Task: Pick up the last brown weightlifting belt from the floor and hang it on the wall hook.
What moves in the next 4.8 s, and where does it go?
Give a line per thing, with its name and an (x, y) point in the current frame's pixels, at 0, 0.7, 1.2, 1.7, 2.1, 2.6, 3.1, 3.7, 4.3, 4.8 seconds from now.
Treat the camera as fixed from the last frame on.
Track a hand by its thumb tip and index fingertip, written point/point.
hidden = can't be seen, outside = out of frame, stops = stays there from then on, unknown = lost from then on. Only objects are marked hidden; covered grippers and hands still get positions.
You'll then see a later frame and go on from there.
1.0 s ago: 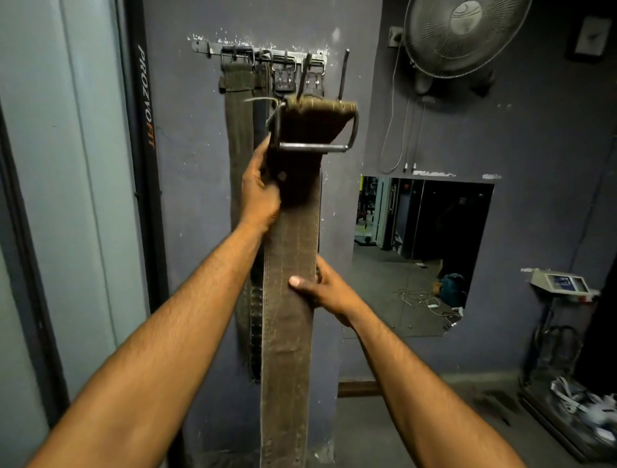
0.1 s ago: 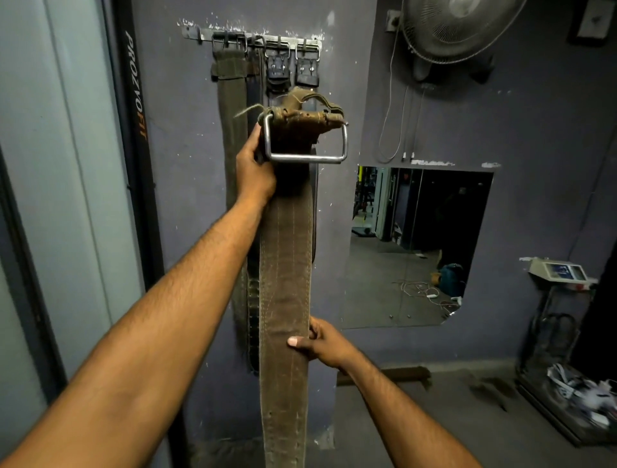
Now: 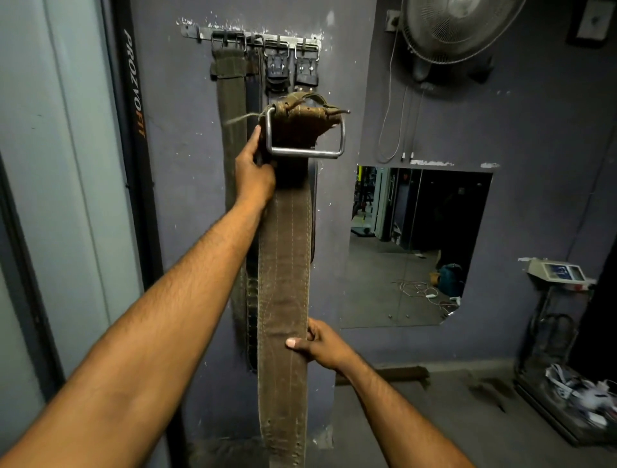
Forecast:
brown leather weightlifting belt: (284, 285) (287, 296) (289, 288) (294, 268) (296, 257) (300, 263) (298, 272) (295, 271) (324, 300) (317, 311)
left hand: (270, 158)/(266, 131) (291, 185)/(289, 184) (293, 211)/(289, 199) (287, 253)/(291, 242) (283, 269)/(288, 260) (285, 304)/(288, 297) (277, 347)/(280, 331) (284, 142)/(284, 145) (310, 139)/(296, 126) (281, 133)/(292, 146)
right hand: (286, 341)/(285, 327) (312, 189)/(311, 180) (311, 164)/(307, 169) (320, 153)/(319, 152) (333, 132)/(333, 133) (334, 135)/(333, 136) (335, 134)/(335, 146) (307, 152)/(305, 156) (331, 179)/(327, 177) (324, 193)/(342, 163)

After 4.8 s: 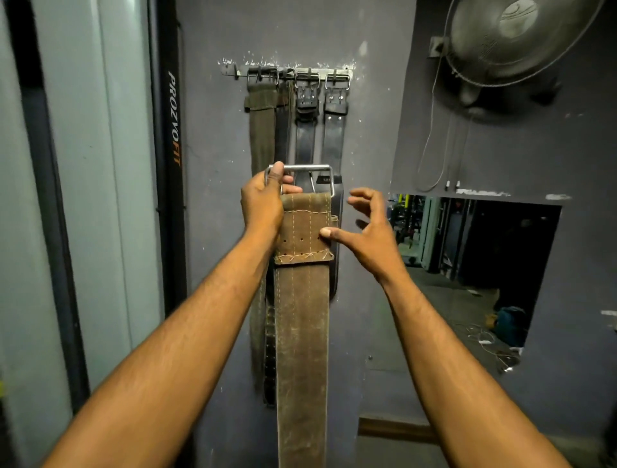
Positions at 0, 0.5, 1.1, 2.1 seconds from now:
brown leather weightlifting belt: (303, 367) (274, 299) (241, 214) (235, 182)
left hand: (278, 164)/(291, 177) (264, 155)/(253, 151) (232, 124)/(220, 99) (226, 87)/(228, 76)
right hand: (322, 229)/(347, 196) (291, 197)/(294, 163) (248, 133)/(251, 105) (237, 82)/(243, 63)

